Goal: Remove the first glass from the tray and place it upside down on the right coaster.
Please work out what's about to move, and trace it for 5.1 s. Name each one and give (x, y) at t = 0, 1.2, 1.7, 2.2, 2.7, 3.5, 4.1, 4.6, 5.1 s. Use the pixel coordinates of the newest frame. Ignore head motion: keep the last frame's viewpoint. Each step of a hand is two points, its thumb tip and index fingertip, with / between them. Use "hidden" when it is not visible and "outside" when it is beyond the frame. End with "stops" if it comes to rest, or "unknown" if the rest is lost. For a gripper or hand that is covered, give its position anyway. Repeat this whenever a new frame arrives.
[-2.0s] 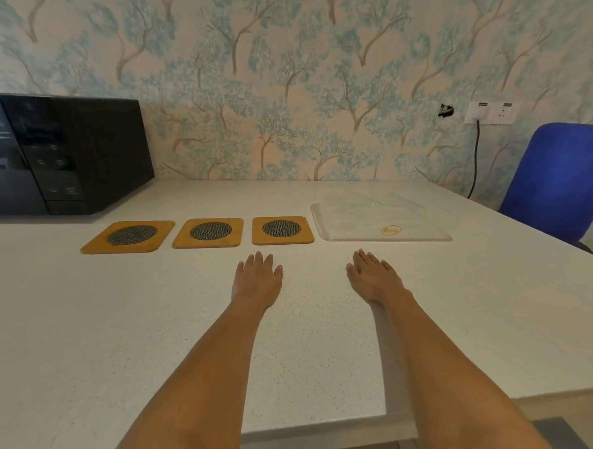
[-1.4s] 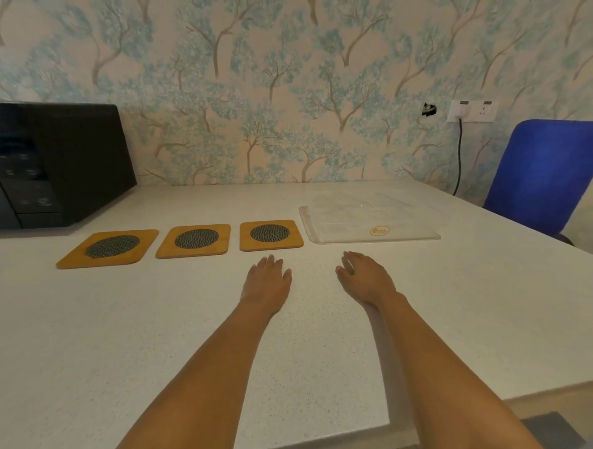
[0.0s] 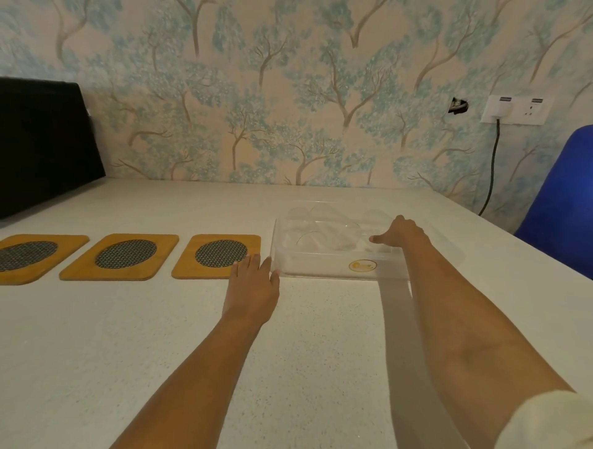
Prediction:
clear drinking glass: (382, 231) (325, 198) (237, 214) (209, 217) (206, 218) (213, 221) (217, 228) stops
left hand: (273, 267)/(268, 252) (282, 257)/(265, 224) (222, 198)/(242, 222) (208, 196)/(172, 195) (218, 202)/(181, 183) (227, 210)/(188, 186) (231, 218)/(196, 194) (223, 237)/(193, 211) (223, 236)/(194, 210)
right hand: (368, 238)/(400, 224) (310, 208)/(335, 172) (231, 230)/(252, 187) (268, 270)/(271, 247) (262, 289)/(273, 282) (261, 288)/(272, 272) stops

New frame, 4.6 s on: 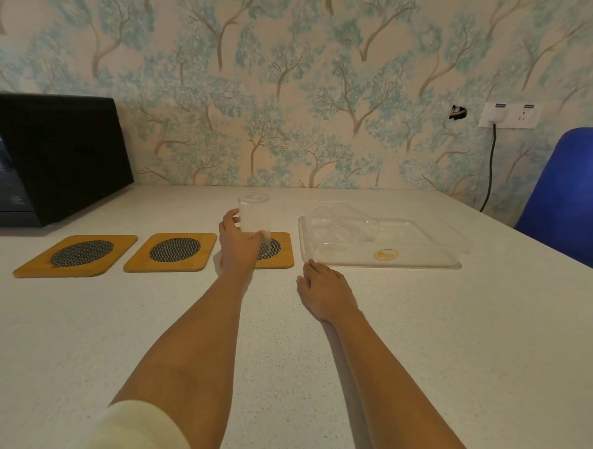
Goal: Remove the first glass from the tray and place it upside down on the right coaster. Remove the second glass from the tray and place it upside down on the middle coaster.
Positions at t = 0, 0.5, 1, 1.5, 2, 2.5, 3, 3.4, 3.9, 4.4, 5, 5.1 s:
clear drinking glass: (356, 223) (356, 223) (356, 223) (356, 223) (356, 223) (355, 221) (365, 211) (386, 188) (348, 188) (270, 196) (194, 205) (189, 206)
left hand: (264, 232)/(236, 211) (264, 231)/(236, 210) (266, 262)/(251, 238) (286, 269)/(277, 253) (291, 264)/(282, 249) (290, 265)/(282, 249) (290, 264)/(282, 249) (288, 264)/(282, 250) (269, 276)/(262, 259) (192, 284)/(186, 265) (141, 281)/(133, 261) (141, 281)/(134, 261)
right hand: (301, 276)/(307, 269) (302, 276)/(307, 266) (302, 276)/(308, 272) (331, 237)/(331, 227) (358, 214)/(365, 201) (346, 230)/(366, 212) (353, 213)/(376, 199) (367, 185)/(387, 185) (369, 173)/(365, 191) (278, 170)/(288, 187) (180, 182)/(222, 178) (175, 182)/(216, 179)

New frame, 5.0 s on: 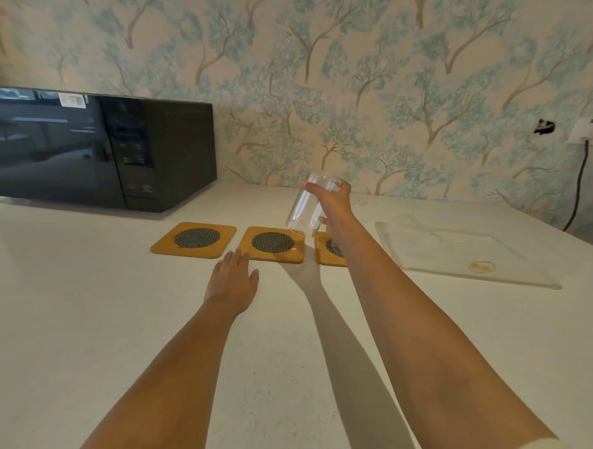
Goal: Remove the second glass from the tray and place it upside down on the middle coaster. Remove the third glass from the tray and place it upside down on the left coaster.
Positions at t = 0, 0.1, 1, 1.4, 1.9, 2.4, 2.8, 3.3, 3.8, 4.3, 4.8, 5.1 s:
clear drinking glass: (312, 204) (306, 204) (279, 211) (277, 215) (274, 218) stops
left hand: (256, 267)/(245, 249) (256, 267)/(245, 249) (257, 267)/(246, 250) (258, 267)/(246, 250) (257, 266)/(246, 250) (257, 266)/(246, 249) (258, 267)/(246, 249) (257, 268)/(249, 256) (331, 285)/(320, 267) (407, 282)/(391, 263) (403, 280)/(384, 260) (403, 280)/(384, 259)
right hand: (302, 183)/(330, 180) (295, 182)/(323, 182) (264, 195)/(293, 189) (261, 200)/(290, 192) (258, 206)/(288, 193) (262, 222)/(288, 198) (264, 232)/(295, 204) (309, 260)/(316, 241) (397, 275)/(396, 260) (437, 233)/(442, 224) (404, 239)/(429, 227) (412, 239)/(430, 229)

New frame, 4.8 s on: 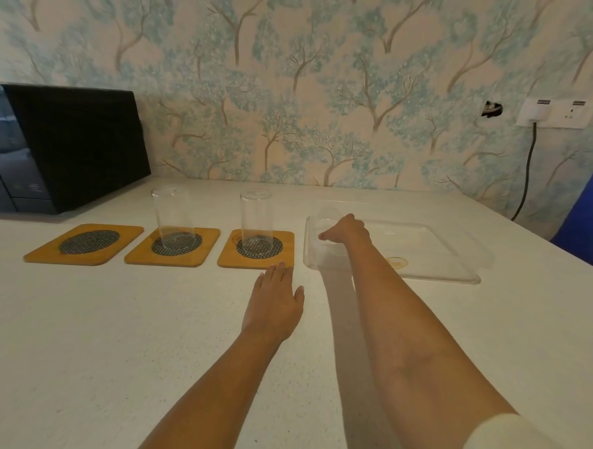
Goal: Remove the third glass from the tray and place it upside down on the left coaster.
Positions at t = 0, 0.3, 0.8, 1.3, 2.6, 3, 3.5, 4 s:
clear drinking glass: (331, 228) (333, 223) (342, 196) (257, 228) (103, 221) (87, 212) (89, 210) (84, 215)
left hand: (302, 282)/(289, 259) (302, 282)/(289, 258) (303, 275)/(293, 254) (235, 206)/(257, 239) (108, 208)/(77, 195) (90, 200)/(58, 187) (94, 201)/(63, 188) (90, 205)/(58, 193)
right hand: (319, 234)/(351, 221) (327, 235)/(351, 222) (325, 210)/(354, 183) (247, 249)/(272, 209) (171, 263)/(190, 254) stops

